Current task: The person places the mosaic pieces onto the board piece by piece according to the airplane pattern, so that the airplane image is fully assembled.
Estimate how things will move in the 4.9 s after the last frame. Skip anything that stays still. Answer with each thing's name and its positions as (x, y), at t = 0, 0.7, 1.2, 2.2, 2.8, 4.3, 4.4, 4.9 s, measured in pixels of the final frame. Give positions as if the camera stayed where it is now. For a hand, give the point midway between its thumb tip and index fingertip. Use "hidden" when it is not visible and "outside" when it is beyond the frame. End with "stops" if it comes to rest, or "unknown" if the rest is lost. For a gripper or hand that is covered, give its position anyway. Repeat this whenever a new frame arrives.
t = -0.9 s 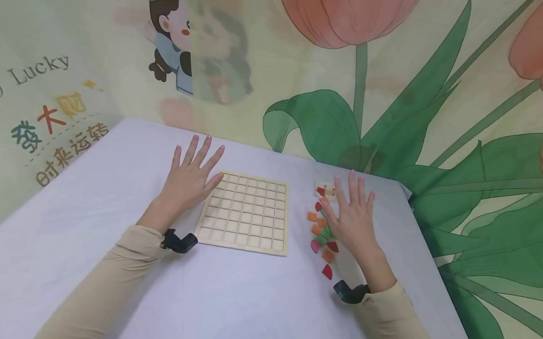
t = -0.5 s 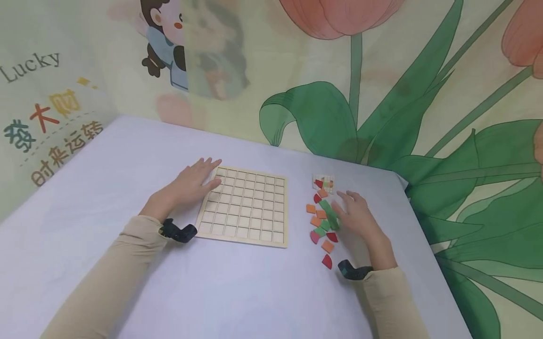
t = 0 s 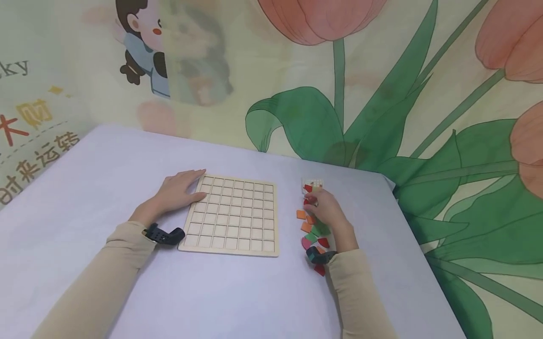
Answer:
red quarter-circle tile: (307, 201) (308, 201) (303, 200) (265, 204) stops
right hand: (303, 203) (305, 205) (302, 198) (265, 202) (266, 205) stops

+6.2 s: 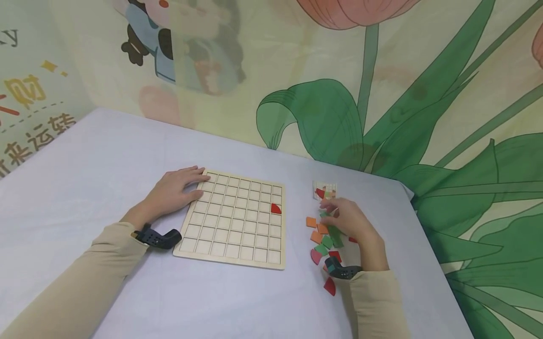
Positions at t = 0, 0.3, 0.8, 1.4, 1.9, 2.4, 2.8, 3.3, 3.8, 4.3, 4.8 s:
orange square tile: (326, 203) (326, 203) (326, 202) (322, 205) (280, 214) (276, 219) stops
right hand: (318, 216) (321, 213) (324, 204) (321, 202) (279, 211) (275, 218) (274, 221) (273, 236) (343, 228) (352, 240) (351, 240)

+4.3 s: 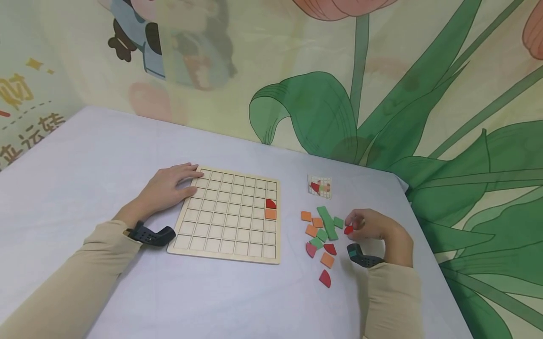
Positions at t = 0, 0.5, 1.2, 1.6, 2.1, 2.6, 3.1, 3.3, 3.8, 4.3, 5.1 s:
red quarter-circle tile: (349, 230) (347, 229) (345, 218) (290, 217) (269, 226) stops
right hand: (346, 233) (345, 233) (341, 216) (294, 216) (272, 225) (271, 227) (268, 226) (268, 228) (268, 230) (275, 225) (320, 212)

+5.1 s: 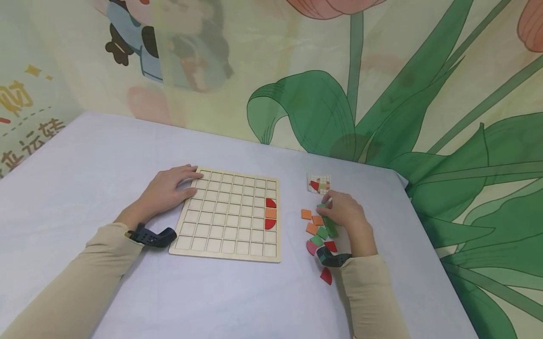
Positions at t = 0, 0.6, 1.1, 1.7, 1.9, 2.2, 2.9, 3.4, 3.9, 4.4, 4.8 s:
orange square tile: (306, 215) (306, 214) (296, 207) (258, 221) stops
right hand: (320, 210) (302, 214) (290, 208) (256, 219) (255, 221) (255, 223) (249, 232) (268, 223) (297, 214) (316, 222) (316, 222)

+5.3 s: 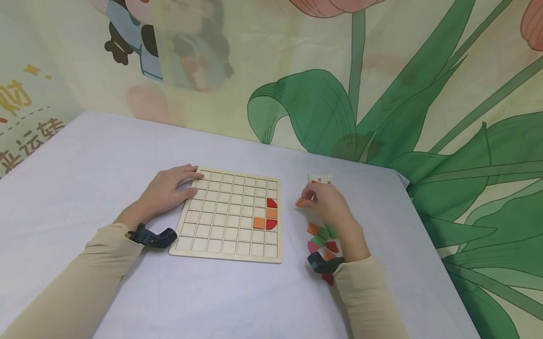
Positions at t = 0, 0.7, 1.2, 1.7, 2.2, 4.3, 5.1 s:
orange square tile: (300, 202) (261, 207) (260, 208) (260, 212) stops
green square tile: (323, 208) (323, 208) (323, 208) (323, 208) (323, 208) (301, 191) (247, 211)
right hand: (300, 205) (261, 206) (259, 206) (259, 210) (260, 217) (297, 195) (246, 210)

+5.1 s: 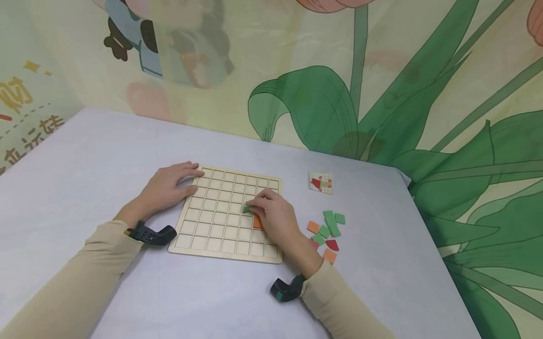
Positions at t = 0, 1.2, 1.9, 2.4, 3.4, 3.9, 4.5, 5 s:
green square tile: (332, 223) (332, 223) (332, 223) (330, 221) (296, 197) (247, 216) (246, 221) (247, 220)
right hand: (247, 208) (247, 208) (259, 204) (326, 217) (297, 199) (248, 215) (247, 221) (259, 219)

